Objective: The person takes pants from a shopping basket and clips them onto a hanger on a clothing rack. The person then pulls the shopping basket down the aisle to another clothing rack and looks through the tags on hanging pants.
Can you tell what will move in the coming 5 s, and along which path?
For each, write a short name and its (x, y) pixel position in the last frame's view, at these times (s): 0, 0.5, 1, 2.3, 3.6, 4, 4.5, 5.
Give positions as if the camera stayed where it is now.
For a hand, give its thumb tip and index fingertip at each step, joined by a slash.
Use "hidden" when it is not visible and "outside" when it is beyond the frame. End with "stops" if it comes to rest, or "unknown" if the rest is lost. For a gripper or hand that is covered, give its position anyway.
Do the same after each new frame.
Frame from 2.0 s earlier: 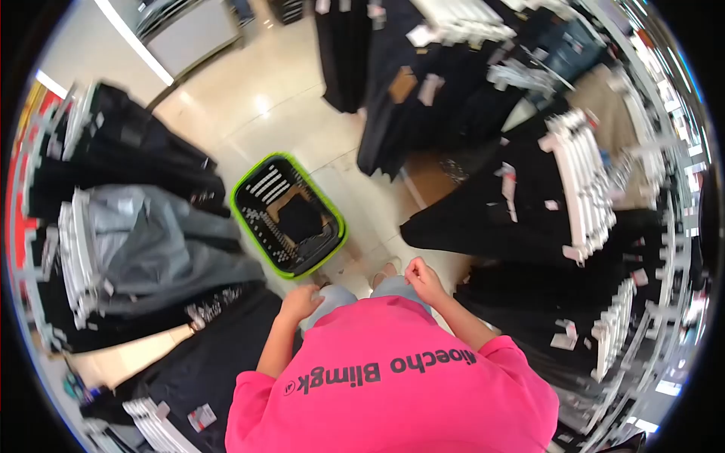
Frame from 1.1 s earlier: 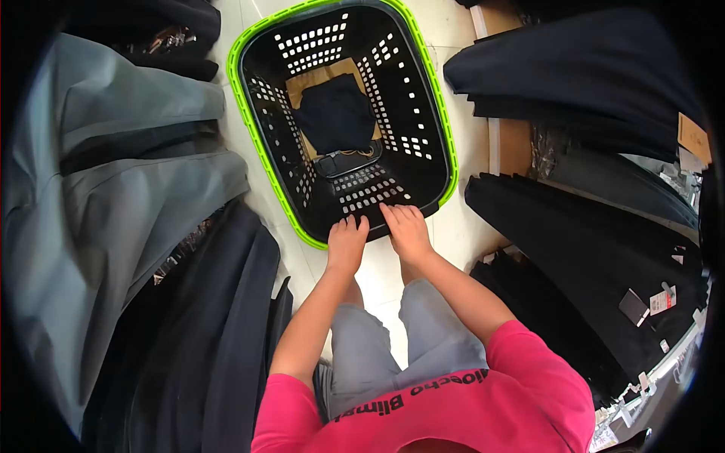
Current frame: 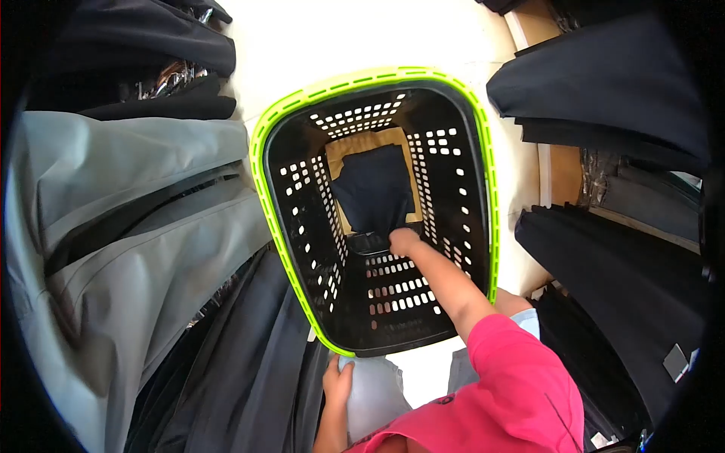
black pants: (374, 193) (447, 386) hidden outside outside outside outside outside
left hand: (349, 363)/(337, 355) (399, 419)/(366, 394) outside outside unknown
right hand: (394, 247)/(396, 244) outside unknown

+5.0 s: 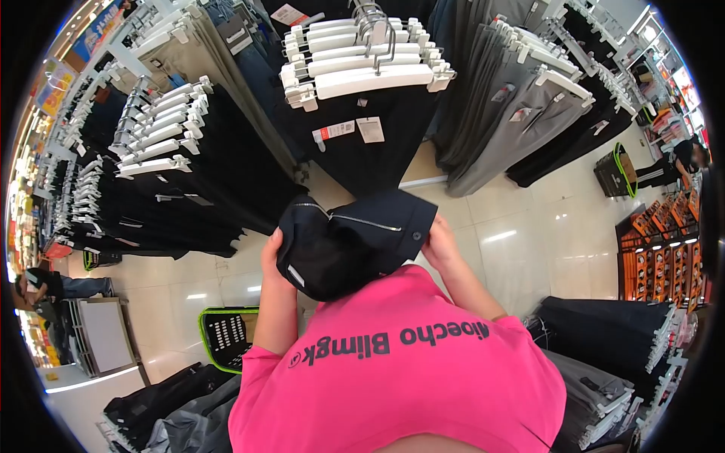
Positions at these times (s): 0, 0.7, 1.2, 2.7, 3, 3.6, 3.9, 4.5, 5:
black pants: (351, 241) (300, 227) (295, 227) (501, 223) (468, 208) (445, 227) (409, 209) (455, 239) (505, 245)
left hand: (272, 234)/(301, 209) (245, 222)/(272, 192) (239, 226)/(273, 201) (416, 230)/(415, 212) (456, 250)/(451, 229) (399, 279)/(394, 266) (394, 269)/(392, 256) (406, 288)/(411, 274) (461, 293)/(462, 281)
right hand: (416, 218)/(407, 210) (358, 227)/(357, 212) (333, 247)/(331, 228) (498, 170)/(496, 157) (501, 149)/(501, 138) (459, 118)/(459, 88) (433, 135)/(428, 110) (521, 175)/(517, 157) (589, 193)/(596, 170)

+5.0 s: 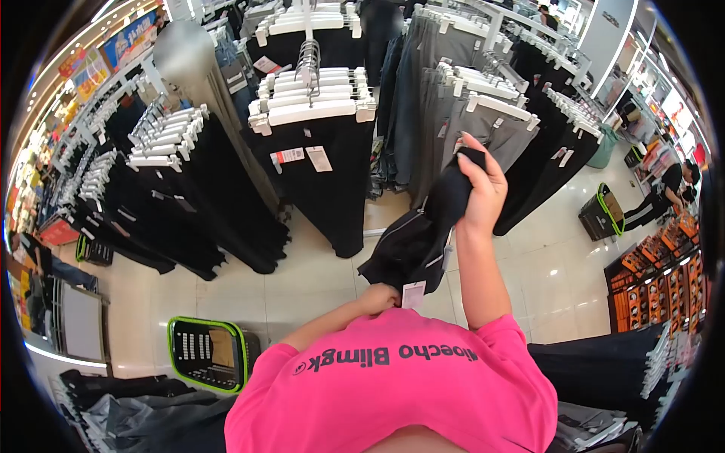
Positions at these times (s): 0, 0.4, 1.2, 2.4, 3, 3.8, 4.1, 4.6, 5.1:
black pants: (413, 243) (403, 256) (315, 257) (306, 225) (340, 232) (314, 154) (297, 155) (284, 188) (290, 195)
left hand: (394, 309)/(397, 299) (381, 326)/(382, 310) (227, 272)/(218, 268) (206, 203)/(193, 217) (226, 273)/(233, 272) (238, 154)/(227, 143) (228, 153)/(223, 145) (221, 192)/(227, 187) (232, 205)/(241, 196)
right hand: (459, 160)/(464, 137) (453, 196)/(458, 180) (473, 260)/(476, 245) (382, 181)/(387, 168) (424, 192)/(428, 183) (407, 130)/(415, 124) (385, 142)/(395, 133) (386, 213)/(387, 204) (357, 232)/(344, 217)

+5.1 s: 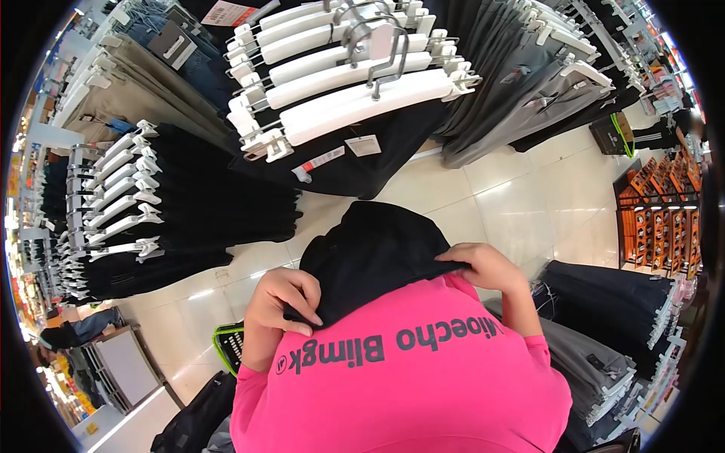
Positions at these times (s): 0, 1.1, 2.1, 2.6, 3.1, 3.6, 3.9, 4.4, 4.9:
black pants: (372, 258) (492, 276) (327, 228) (313, 213) (337, 225) (338, 220) (336, 209) (330, 208) (313, 203)
left hand: (309, 337)/(315, 318) (402, 305)/(392, 299) (315, 299)/(301, 277) (277, 237)/(269, 219) (303, 269)/(300, 256) (316, 258)/(320, 239) (321, 237)/(320, 223) (310, 215)/(311, 207) (295, 200)/(299, 200)
right hand: (462, 273)/(444, 256) (559, 224)/(555, 209) (395, 247)/(364, 231) (369, 223)/(360, 210) (389, 257)/(379, 241) (391, 252)/(382, 233) (396, 232)/(378, 203) (285, 161)/(271, 130) (286, 163)/(283, 135)

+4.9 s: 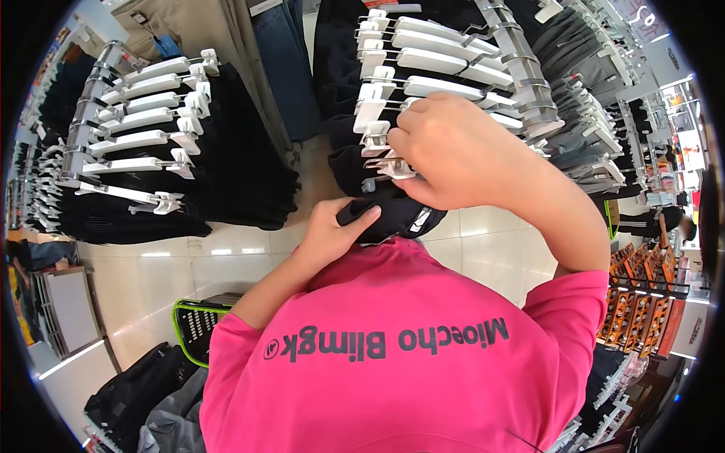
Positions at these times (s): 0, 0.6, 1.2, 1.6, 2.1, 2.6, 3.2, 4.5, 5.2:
black pants: (391, 219) (385, 221) (383, 218) (386, 214) (382, 210) (383, 202) (385, 208) (394, 216) (395, 219)
white clip hanger: (476, 159) (468, 168) (458, 174) (458, 160) (466, 159) (468, 167) (474, 171) (474, 159) (481, 180)
left hand: (378, 211)/(371, 209) (373, 206)/(371, 199) (365, 200)/(363, 192) (364, 195)/(361, 183) (363, 184)/(349, 182) (364, 180)/(348, 177) (369, 189)/(355, 185) (374, 187)/(367, 190) (373, 184)/(358, 193)
right hand: (410, 178)/(422, 152) (416, 202)/(436, 168) (408, 200)/(434, 164) (403, 193)/(430, 156) (402, 191)/(426, 159) (454, 257)/(449, 216) (415, 206)/(419, 174) (411, 194)/(426, 166) (408, 190)/(417, 156)

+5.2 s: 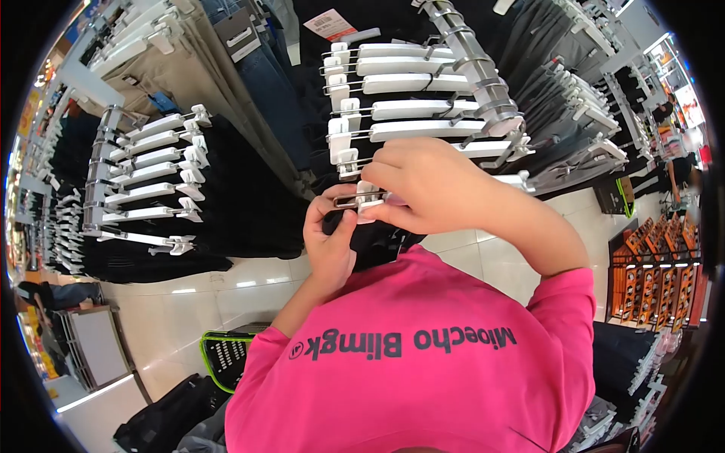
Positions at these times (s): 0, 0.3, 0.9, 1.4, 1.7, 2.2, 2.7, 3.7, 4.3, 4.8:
black pants: (376, 240) (385, 232) (379, 242) (384, 234) (387, 227) (395, 223) (391, 227) (383, 218) (373, 212) (364, 226)
white clip hanger: (453, 190) (449, 182) (447, 189) (453, 183) (446, 184) (455, 180) (455, 186) (444, 179) (444, 175) (437, 185)
left hand: (351, 211)/(340, 220) (356, 215)/(344, 214) (361, 217)/(344, 225) (356, 211)/(342, 214) (352, 212)/(337, 199) (371, 214)/(362, 179) (360, 211)/(360, 181) (349, 230)/(349, 200) (349, 208)/(354, 175) (355, 229)/(351, 202)
right hand: (377, 213)/(381, 181) (425, 273)/(420, 248) (403, 229)/(401, 205) (403, 226)/(405, 191) (403, 225)/(410, 216) (405, 224)/(415, 217) (405, 225)/(413, 217) (404, 208)/(409, 202) (386, 215)/(398, 200) (385, 213)/(393, 200)

